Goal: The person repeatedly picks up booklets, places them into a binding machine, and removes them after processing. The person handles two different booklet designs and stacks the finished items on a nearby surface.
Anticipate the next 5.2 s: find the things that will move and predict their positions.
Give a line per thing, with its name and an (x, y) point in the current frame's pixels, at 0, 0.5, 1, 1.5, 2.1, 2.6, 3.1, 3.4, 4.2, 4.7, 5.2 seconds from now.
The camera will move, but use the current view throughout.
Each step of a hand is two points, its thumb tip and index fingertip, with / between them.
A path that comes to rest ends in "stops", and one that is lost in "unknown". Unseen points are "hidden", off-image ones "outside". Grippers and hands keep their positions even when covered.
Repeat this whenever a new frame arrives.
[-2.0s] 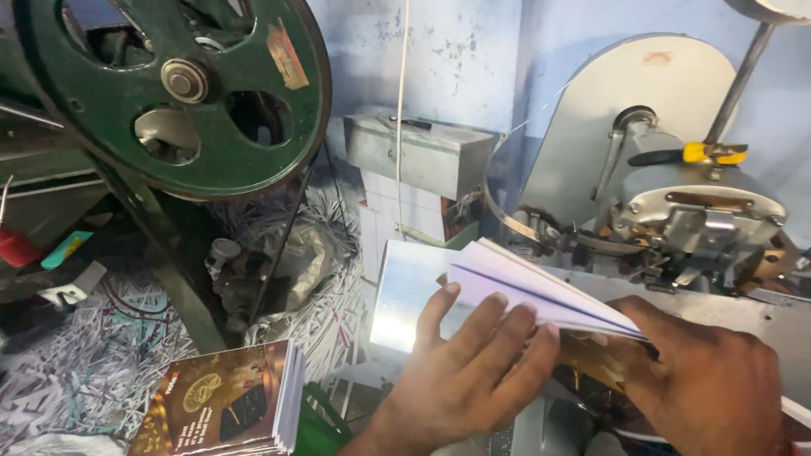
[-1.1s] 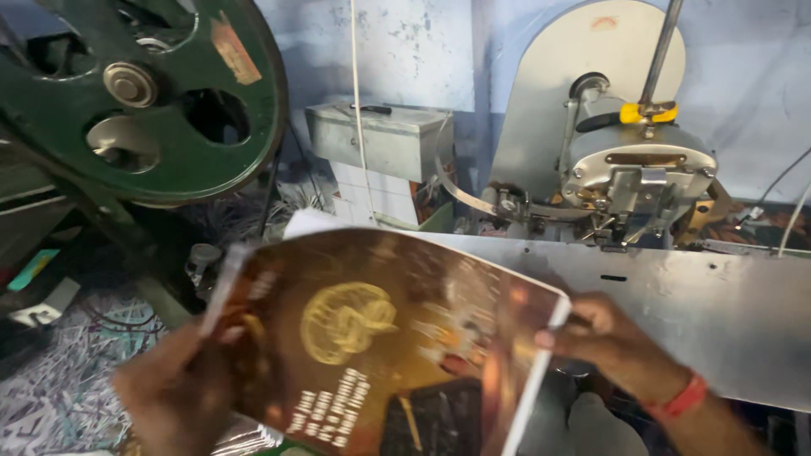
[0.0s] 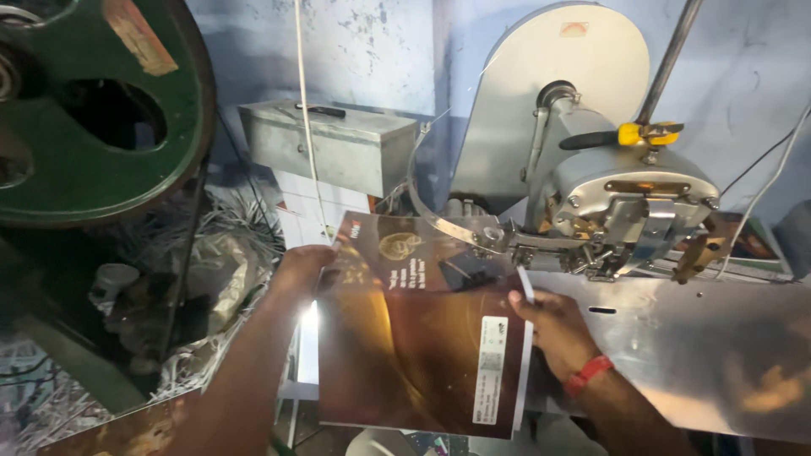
brown and gold booklet: (422, 323) (456, 336) (451, 337) (459, 340) (460, 346) (454, 352) (483, 352) (493, 355) (496, 359) (557, 364) (578, 367)
left hand: (336, 254)/(335, 258) (350, 272)/(333, 252) (353, 274)/(336, 257) (344, 288)/(335, 261) (352, 281)/(344, 257) (337, 271)/(348, 258) (388, 270)/(385, 260) (411, 273)/(417, 256) (430, 276)/(435, 258) (487, 284)/(489, 270) (518, 287)/(520, 273)
right hand: (515, 298)/(507, 304) (536, 292)/(547, 283) (471, 321)/(469, 284) (444, 313)/(451, 263) (448, 318)/(454, 268) (465, 315)/(469, 269) (501, 318)/(508, 272) (565, 319)/(575, 285) (642, 294)/(631, 278) (696, 298)/(689, 283) (734, 294)/(726, 284)

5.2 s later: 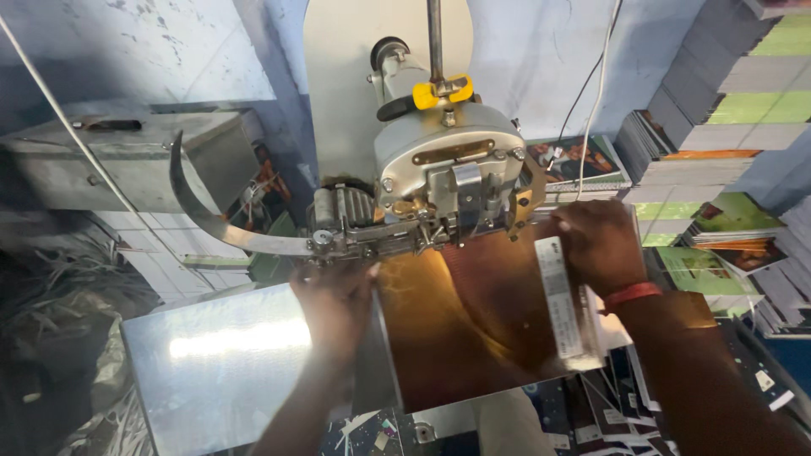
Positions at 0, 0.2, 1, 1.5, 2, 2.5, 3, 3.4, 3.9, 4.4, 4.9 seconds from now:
brown and gold booklet: (482, 317) (519, 311) (588, 277) (730, 305) (696, 340) (696, 340) hidden hidden hidden hidden hidden
left hand: (372, 274)/(372, 259) (403, 272)/(399, 256) (397, 291)/(397, 254) (392, 287)/(384, 260) (402, 287)/(396, 251) (309, 362)/(306, 321) outside outside outside outside outside
right hand: (564, 226)/(557, 217) (593, 220)/(586, 212) (640, 224)/(655, 217) outside (619, 266)/(622, 249) (424, 331)/(415, 294) (286, 392)/(266, 362) (323, 387)/(311, 359) (326, 371)/(312, 345) (278, 381)/(254, 353) (134, 425)/(131, 348)

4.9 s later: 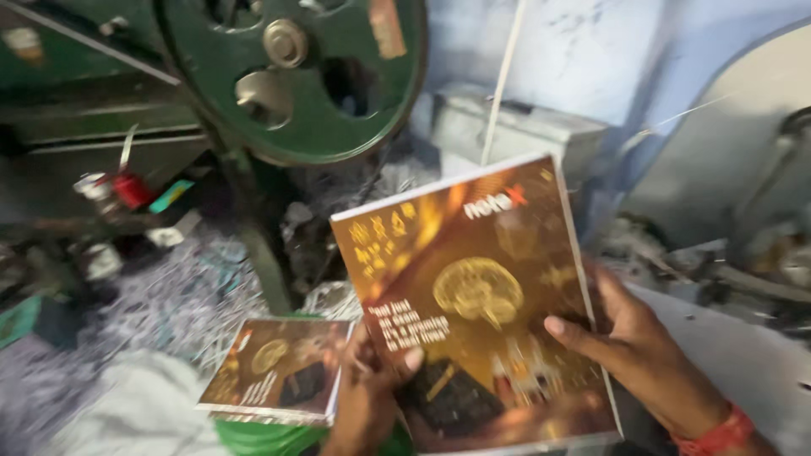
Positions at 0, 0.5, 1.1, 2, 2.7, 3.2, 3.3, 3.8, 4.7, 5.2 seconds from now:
brown and gold booklet: (475, 310) (595, 339) (649, 374) (428, 258) (536, 334) (571, 360) (568, 357) (573, 353) (570, 358) (573, 361)
left hand: (418, 355)/(402, 306) (518, 330)/(489, 289) (605, 381)/(633, 351) (316, 262)/(318, 258) (462, 248)/(459, 240) (489, 253)/(482, 250) (488, 254)/(483, 250) (483, 250)/(483, 238) (483, 260)/(485, 248) (483, 251)/(488, 237)
right hand: (557, 324)/(557, 271) (670, 368)/(679, 336) (705, 404)/(727, 370) (590, 453)/(576, 385) (650, 341)/(632, 350) (690, 335)/(706, 341) (694, 346)/(712, 341) (597, 328)/(613, 284) stops

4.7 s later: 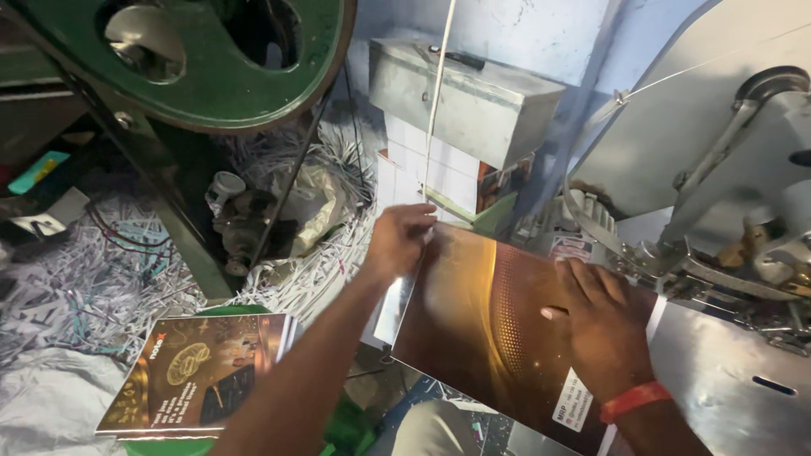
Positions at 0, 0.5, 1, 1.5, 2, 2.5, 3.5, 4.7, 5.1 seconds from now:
brown and gold booklet: (522, 337) (522, 343) (520, 338) (636, 366) (735, 406) (746, 409) outside outside outside
left hand: (430, 233)/(432, 219) (429, 223)/(433, 207) (451, 235)/(450, 218) (521, 260)/(524, 238) (554, 273)/(564, 250) (556, 275)/(569, 253) (702, 329)/(696, 303) (691, 325)/(695, 290) (665, 319)/(666, 284)
right hand: (545, 309)/(563, 261) (547, 311)/(564, 261) (555, 312)/(580, 262) (687, 353)/(714, 321) outside outside outside outside outside

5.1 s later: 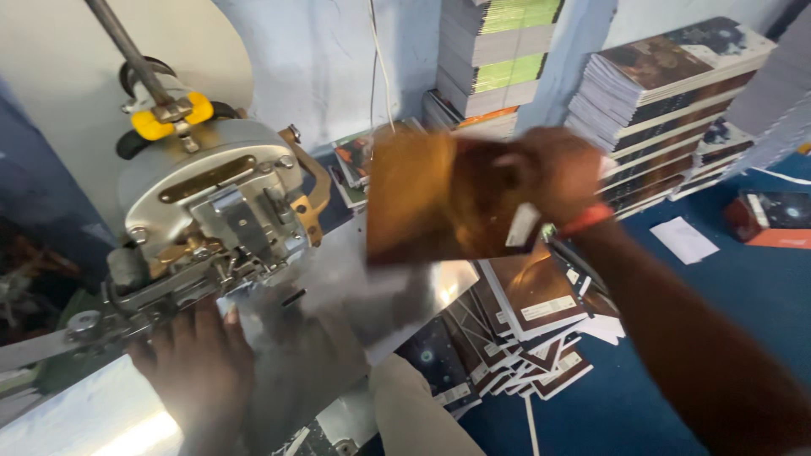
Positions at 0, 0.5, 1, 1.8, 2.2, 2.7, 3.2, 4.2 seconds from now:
brown and gold booklet: (463, 196) (546, 240) (528, 273) hidden hidden hidden hidden hidden
left hand: (232, 317)/(202, 296) (226, 323)/(198, 312) (225, 325)/(197, 297) outside outside outside outside outside
right hand: (506, 161)/(514, 155) (582, 211)/(596, 200) (338, 266)/(333, 230) (202, 417)/(170, 377) (199, 405)/(175, 379) (186, 411)/(165, 381) outside/(111, 431) outside/(4, 426)

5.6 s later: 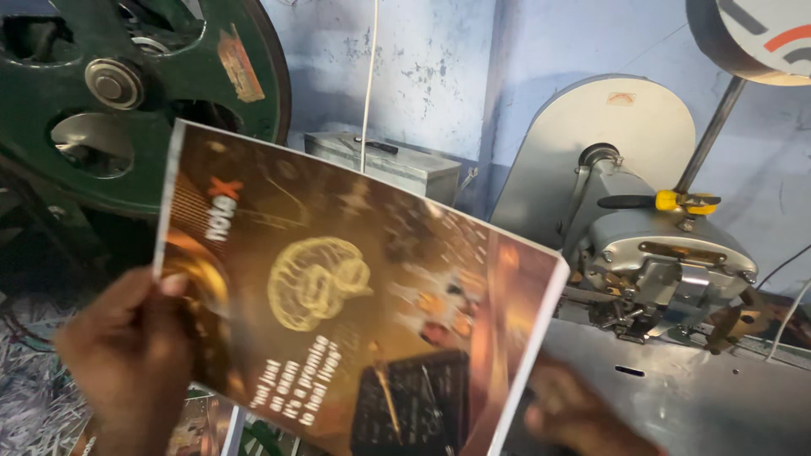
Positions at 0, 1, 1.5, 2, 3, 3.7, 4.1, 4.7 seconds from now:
brown and gold booklet: (355, 310) (407, 327) (403, 340) (397, 340) (428, 350) (481, 364) (540, 362) (587, 379)
left hand: (178, 279)/(192, 279) (326, 271)/(330, 278) (341, 283)/(333, 272) (357, 289)/(348, 271) (360, 277)/(364, 268) (408, 298)/(409, 288) (442, 311)/(444, 293) (462, 316)/(466, 297)
right hand: (529, 374)/(517, 347) (485, 318)/(479, 317) (501, 318)/(513, 321) (446, 322)/(446, 287) (474, 326)/(469, 292) (527, 353)/(539, 322) (620, 363)/(629, 342) (660, 347)/(655, 331)

